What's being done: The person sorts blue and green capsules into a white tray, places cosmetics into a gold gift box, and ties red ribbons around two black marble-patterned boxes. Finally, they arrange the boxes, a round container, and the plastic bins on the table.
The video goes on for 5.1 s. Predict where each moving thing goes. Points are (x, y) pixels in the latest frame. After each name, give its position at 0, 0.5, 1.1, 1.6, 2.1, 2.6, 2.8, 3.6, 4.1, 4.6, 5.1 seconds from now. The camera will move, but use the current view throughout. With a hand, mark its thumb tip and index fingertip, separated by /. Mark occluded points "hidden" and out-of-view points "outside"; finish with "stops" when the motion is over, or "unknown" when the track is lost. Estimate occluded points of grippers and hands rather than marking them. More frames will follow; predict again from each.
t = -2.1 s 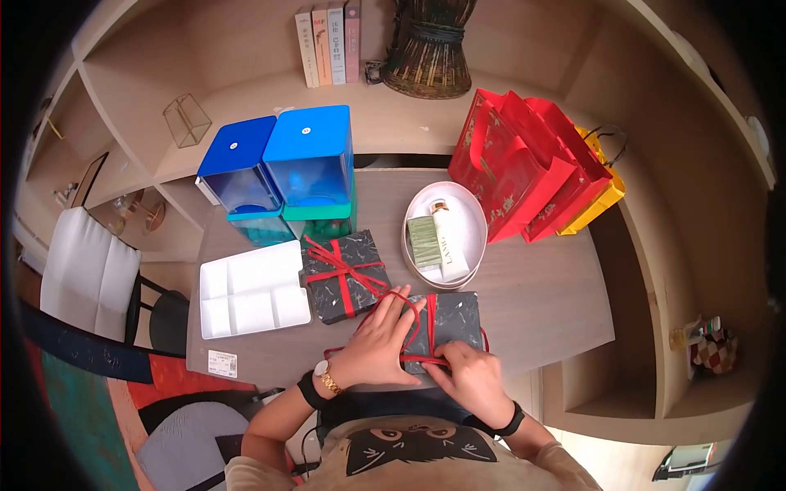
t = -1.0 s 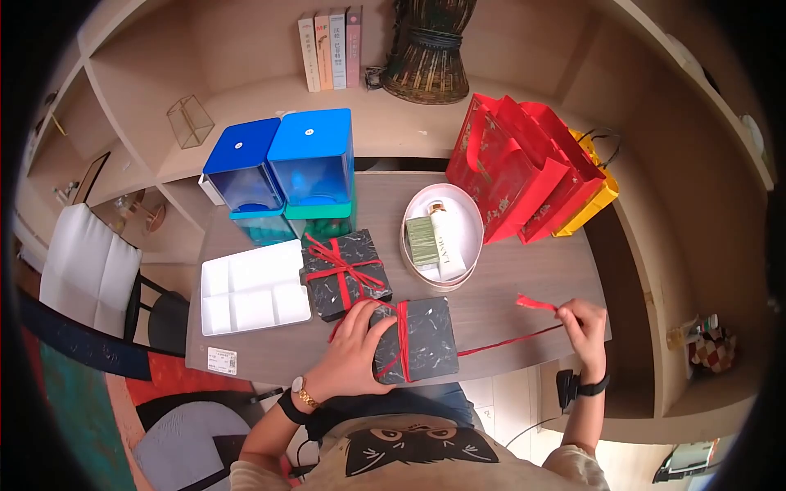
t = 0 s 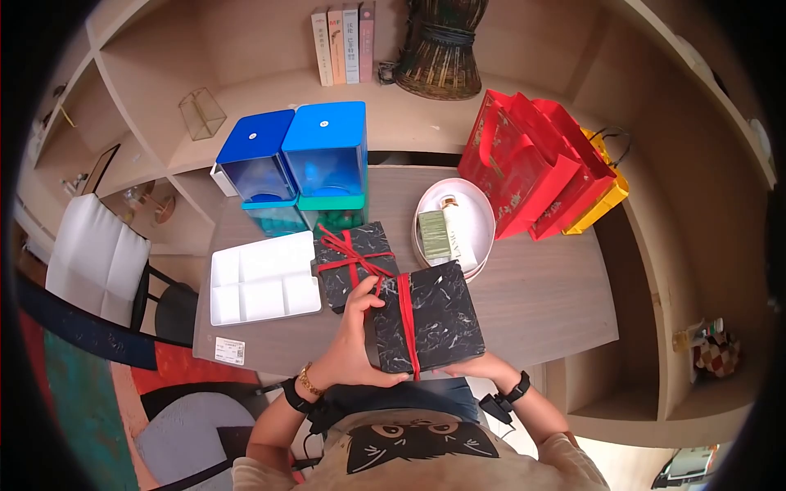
black marble-patterned gift box: (427, 319) (431, 331) (440, 354) (446, 351) (463, 334) (452, 326) (453, 324) (493, 314) (468, 327) (442, 334) (422, 329)
red ribbon: (408, 322) (416, 331) (424, 352) (451, 344) (479, 323) (472, 319) (472, 317) (414, 322) (489, 316) (441, 334) (422, 328)
left hand: (401, 375)/(382, 302) (409, 382)/(396, 316) (418, 404)/(409, 343) (393, 339)/(391, 296) (423, 373)/(443, 359) (442, 375)/(439, 373) (421, 364)/(411, 378) (352, 326)/(346, 340) (398, 331)/(394, 306) (400, 328)/(414, 317) (382, 338)/(396, 314)
right hand: (440, 374)/(431, 363) (449, 344)/(441, 325) (471, 306)/(449, 319) (481, 328)/(457, 323) (497, 306)/(467, 309) (486, 297)/(457, 300) (488, 297)/(463, 301) (518, 291)/(483, 290) (501, 297)/(470, 299) (478, 315)/(458, 311) (452, 318)/(449, 315)

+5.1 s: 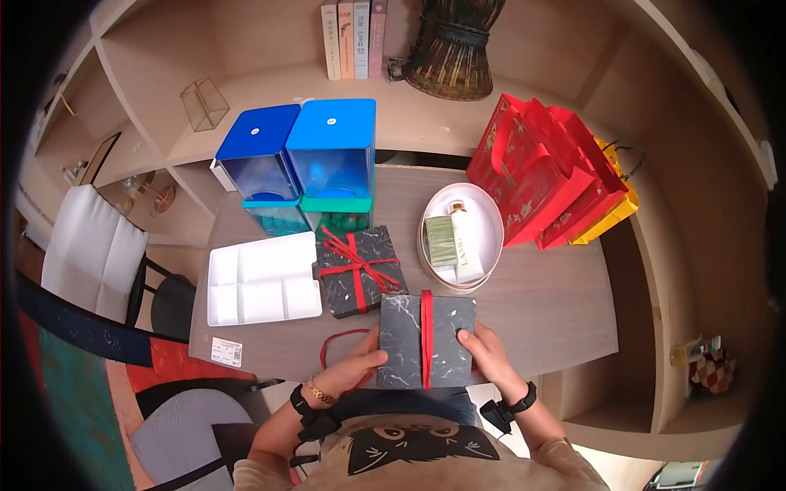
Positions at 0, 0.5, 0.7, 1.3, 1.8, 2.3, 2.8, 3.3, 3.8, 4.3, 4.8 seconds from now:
black marble-patterned gift box: (426, 341) (434, 351) (439, 357) (458, 341) (458, 341) (458, 341) (458, 341) (463, 338) (442, 340) stops
red ribbon: (426, 339) (438, 352) (443, 357) (463, 342) (473, 373) (486, 364) (466, 338) (458, 339) (431, 341) (468, 332) (466, 334)
left hand: (386, 350)/(399, 323) (409, 360)/(399, 333) (426, 364)/(399, 343) (263, 318)/(268, 302) (422, 212)/(431, 187) (661, 168)/(651, 160) (441, 310)/(446, 280) (445, 382)/(479, 323) (419, 381)/(451, 334) (422, 382)/(437, 329) (421, 384)/(427, 336)
right hand: (457, 331)/(453, 326) (472, 339)/(482, 347) (470, 344)/(489, 346) (532, 304)/(537, 310) (566, 257)/(550, 268) (535, 275)/(517, 287) (617, 251)/(604, 249) (499, 342)/(500, 326) (503, 331)/(509, 328) (518, 331)/(518, 320) (486, 370)/(477, 345)

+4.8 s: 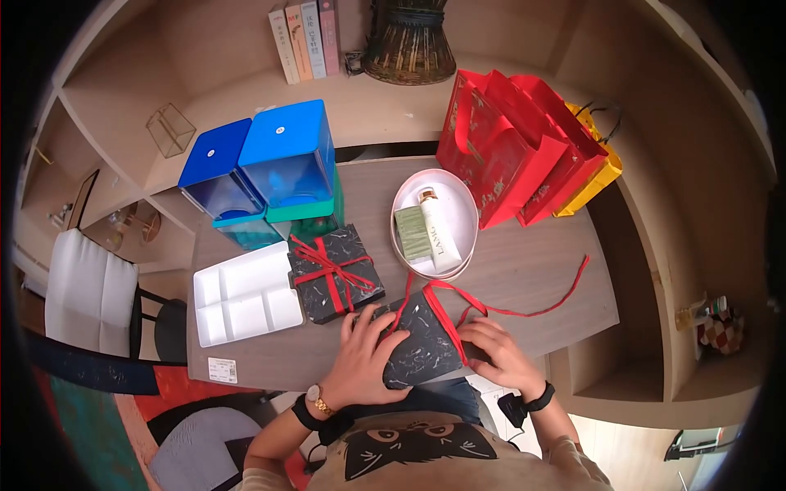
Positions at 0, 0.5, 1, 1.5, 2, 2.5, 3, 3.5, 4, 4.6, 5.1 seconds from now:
black marble-patterned gift box: (422, 339) (417, 327) (410, 336) (411, 343) (426, 350) (409, 328) (409, 323) (412, 326) (410, 316) (429, 320) (427, 310)
red ribbon: (448, 327) (448, 318) (452, 327) (509, 311) (432, 321) (421, 351) (412, 347) (409, 343) (388, 339) (417, 341) (428, 310)
left hand: (407, 382)/(405, 334) (411, 376)/(394, 330) (409, 382)/(389, 340) (407, 386)/(400, 348) (421, 391)/(419, 350) (409, 378)/(395, 320) (404, 377)/(396, 321) (404, 381)/(403, 325) (393, 372)/(398, 315) (414, 374)/(430, 321) (383, 321)/(402, 307)
right hand: (473, 361)/(460, 337) (472, 358)/(477, 346) (460, 363)/(459, 341) (543, 306)/(525, 287) (448, 344)/(437, 329) (454, 371)/(459, 360) (476, 364)/(468, 333) (476, 339)/(475, 333) (466, 320)/(442, 315) (476, 313)/(449, 304) (476, 315)/(447, 295)

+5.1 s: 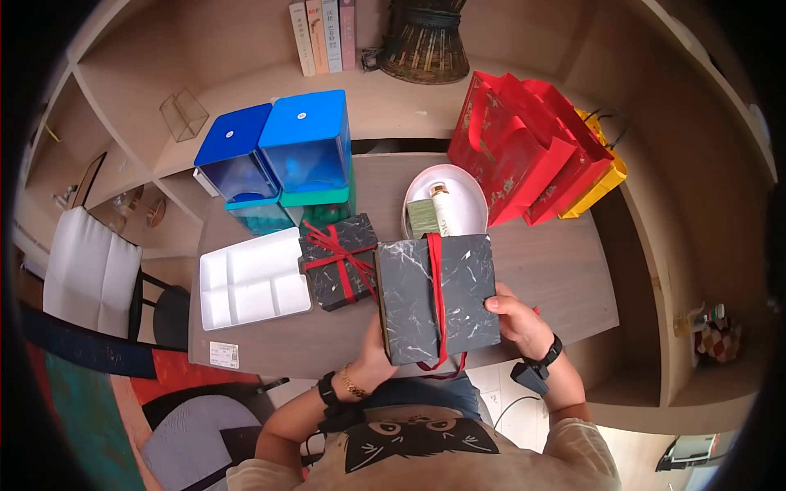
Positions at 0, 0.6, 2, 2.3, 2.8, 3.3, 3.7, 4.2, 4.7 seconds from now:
black marble-patterned gift box: (437, 298) (444, 319) (429, 323) (429, 323) (429, 323) (429, 323) (435, 322) (418, 312) (405, 290)
red ribbon: (438, 298) (444, 318) (420, 333) (420, 340) (432, 327) (424, 324) (427, 328) (387, 314) (358, 301)
left hand: (394, 308)/(412, 296) (385, 317)/(386, 328) (167, 137)/(192, 131) (363, 126)/(402, 114) (406, 236)/(426, 221) (413, 378)/(437, 299) (426, 360)/(443, 301) (403, 367)/(409, 289) (389, 347)/(381, 245)
right hand: (486, 303)/(456, 285) (487, 319)/(462, 306) (525, 276)/(510, 273) (479, 290)/(472, 280) (522, 258)/(515, 263) (504, 304)/(512, 276) (476, 344)/(475, 318) (446, 350)/(445, 313) (417, 340)/(428, 291)

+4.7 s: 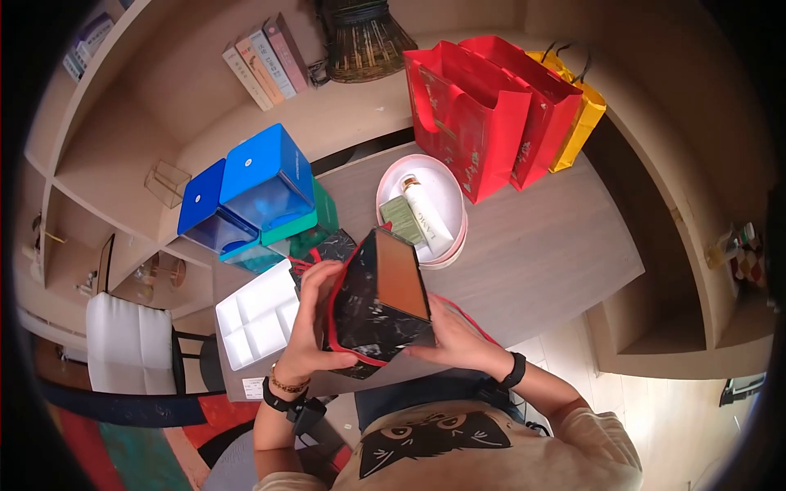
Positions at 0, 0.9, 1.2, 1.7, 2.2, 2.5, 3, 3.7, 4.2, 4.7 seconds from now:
black marble-patterned gift box: (378, 300) (358, 300) (361, 299) (342, 291) (428, 327) (446, 330) (432, 342) (435, 315) stops
red ribbon: (333, 322) (310, 318) (314, 320) (366, 358) (409, 343) (425, 344) (409, 342) (420, 314) (433, 316) (456, 314)
left hand: (361, 362)/(338, 265) (331, 367)/(316, 259) (336, 369)/(313, 261) (321, 370)/(297, 270) (418, 381)/(413, 316) (441, 376)/(436, 321) (385, 298)/(390, 286) (426, 432)/(445, 413) (406, 369)/(383, 319) (387, 366)/(368, 337)
right hand: (408, 344)/(405, 294) (432, 315)/(434, 311) (448, 309)/(452, 307) (511, 282)/(515, 282) (515, 294)/(513, 298) (469, 317)/(463, 307) (453, 330)/(447, 319) (465, 312)/(459, 307) (468, 313)/(460, 303) (464, 309)/(460, 299)

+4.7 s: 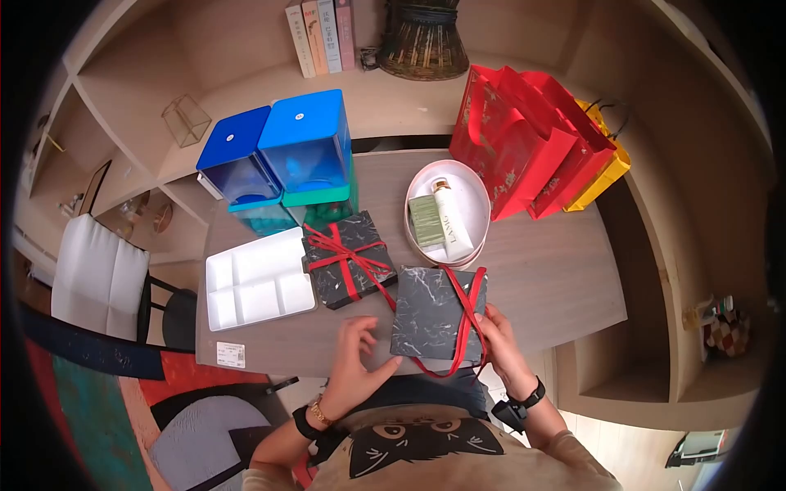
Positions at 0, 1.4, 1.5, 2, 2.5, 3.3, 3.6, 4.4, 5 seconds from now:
black marble-patterned gift box: (438, 313) (442, 325) (441, 325) (440, 324) (437, 338) (434, 356) (435, 355) (427, 342) (431, 346)
red ribbon: (467, 317) (459, 324) (462, 327) (456, 315) (446, 329) (457, 345) (438, 337) (464, 303) (470, 300)
left hand: (389, 356)/(379, 323) (430, 385)/(432, 357) (430, 368)/(425, 329) (413, 364)/(437, 340) (411, 379)/(401, 344) (418, 362)/(393, 303) (417, 358)/(389, 300) (406, 342)/(385, 298) (411, 345)/(395, 311)
right hand: (475, 314)/(469, 305) (495, 293)/(487, 283) (492, 298)/(484, 289) (474, 270)/(468, 271) (470, 291)/(468, 292) (461, 305)/(456, 301) (458, 295)/(447, 282) (516, 277)/(510, 277) (485, 317)/(490, 322)

